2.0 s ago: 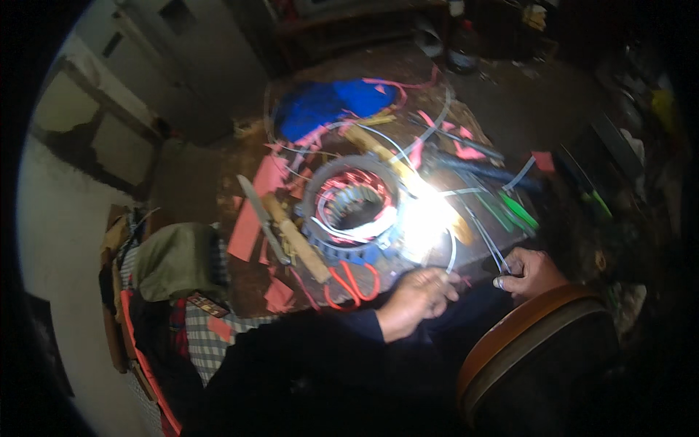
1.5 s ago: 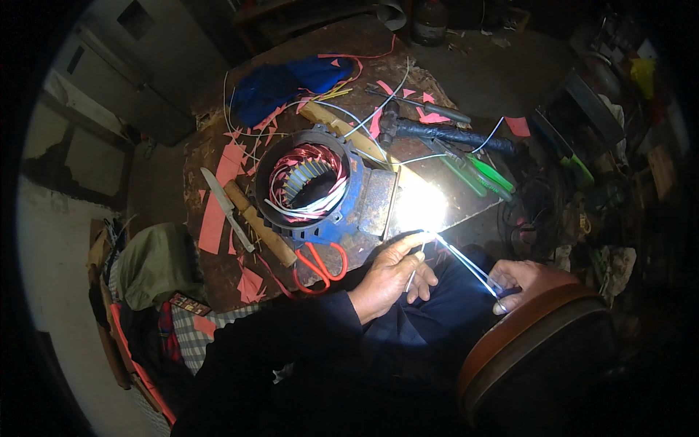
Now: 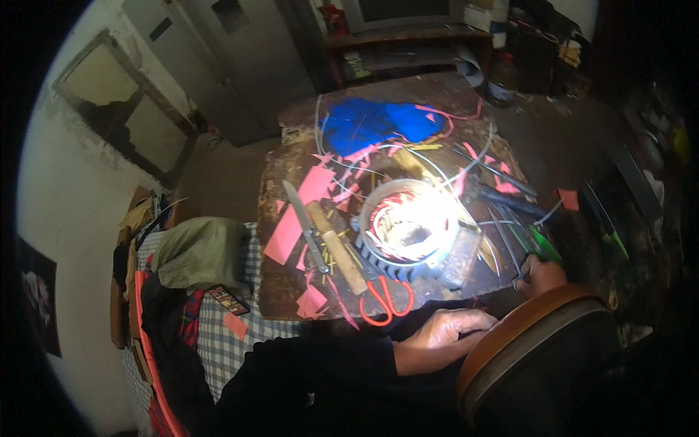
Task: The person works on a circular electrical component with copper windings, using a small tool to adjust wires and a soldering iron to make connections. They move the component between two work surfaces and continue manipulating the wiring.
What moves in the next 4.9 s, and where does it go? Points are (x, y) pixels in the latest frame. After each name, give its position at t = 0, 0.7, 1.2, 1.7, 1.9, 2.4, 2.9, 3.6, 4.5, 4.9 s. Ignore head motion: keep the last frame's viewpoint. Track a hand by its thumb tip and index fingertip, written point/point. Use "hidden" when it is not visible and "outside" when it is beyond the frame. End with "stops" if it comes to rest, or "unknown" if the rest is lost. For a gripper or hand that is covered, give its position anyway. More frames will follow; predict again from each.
slim metal scissors: (512, 251) (465, 258) stops
white insulating sleeve piece: hidden (448, 280) (553, 170) (530, 164) (523, 162) (530, 158) (529, 165) (522, 174) (516, 159) (535, 166)
left hand: (488, 338)/(494, 331) (349, 227)/(340, 209) (401, 201)/(408, 183) (425, 209)/(431, 196) (426, 211)/(432, 197) (425, 208)/(431, 196) (426, 212)/(432, 198) (426, 215)/(431, 201) (414, 231)/(423, 215) (414, 230)/(423, 213)
right hand: (520, 285)/(527, 270) (454, 301)/(450, 296) (493, 216)/(490, 192) (454, 199)/(460, 186) (451, 196)/(456, 186) (459, 190)/(461, 179) (454, 196)/(459, 181) (448, 202)/(454, 189) (448, 191)/(447, 185) (470, 191)/(472, 183)

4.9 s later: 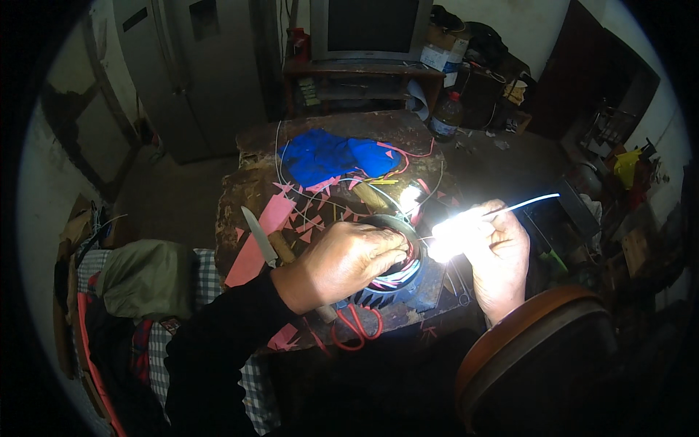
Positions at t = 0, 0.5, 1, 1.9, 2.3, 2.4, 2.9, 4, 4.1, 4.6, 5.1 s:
white insulating sleeve piece: (509, 209) (505, 216) (502, 216) (463, 222) (416, 210) (405, 212) (413, 215) (386, 221) (387, 221) (383, 214) (355, 221)
left hand: (399, 260)/(406, 245) (401, 263)/(408, 248) (400, 263)/(405, 248) (389, 247)/(393, 236) (374, 237)/(374, 229) (370, 237)/(371, 227) (370, 249)/(382, 238) (379, 243)/(388, 226) (380, 243)/(389, 226) (373, 242)/(374, 236) (360, 239)/(362, 232)
right hand: (457, 228)/(458, 221) (455, 235)/(455, 227) (452, 235)/(453, 227) (407, 240)/(404, 236) (379, 232)/(390, 230) (374, 236)/(385, 233) (391, 234)/(393, 233) (405, 215)/(398, 211) (405, 215)/(401, 213) (405, 200)/(401, 205) (418, 178)/(413, 186)

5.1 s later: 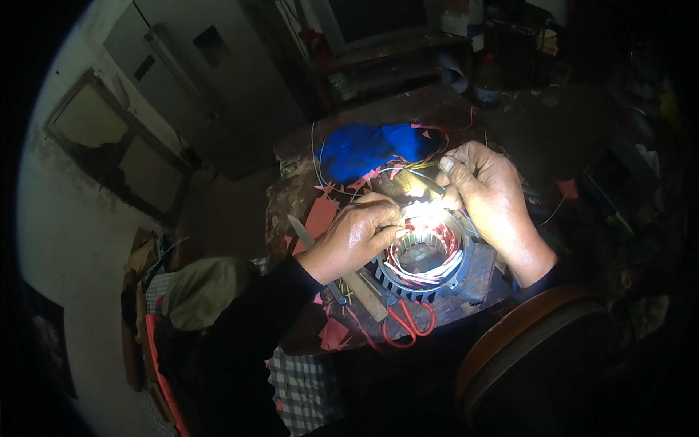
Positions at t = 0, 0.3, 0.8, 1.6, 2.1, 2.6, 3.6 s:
slim metal scissors: (501, 268) (501, 268) (501, 268) (501, 268) (507, 261) (521, 279) (540, 311)
white insulating sleeve piece: (391, 214) (382, 206) (406, 211) hidden hidden hidden hidden
left hand: (398, 233)/(400, 225) (387, 224)/(395, 208) (416, 223)/(416, 215) (399, 228)/(380, 182) (487, 349)/(494, 321) (491, 311)/(498, 311) (496, 303)/(503, 297)
right hand: (444, 158)/(442, 168) (449, 175)/(450, 181) (414, 202)/(428, 199) (541, 250)/(541, 248) (506, 267)/(512, 267) (521, 301)/(528, 291) (546, 355)/(551, 339)

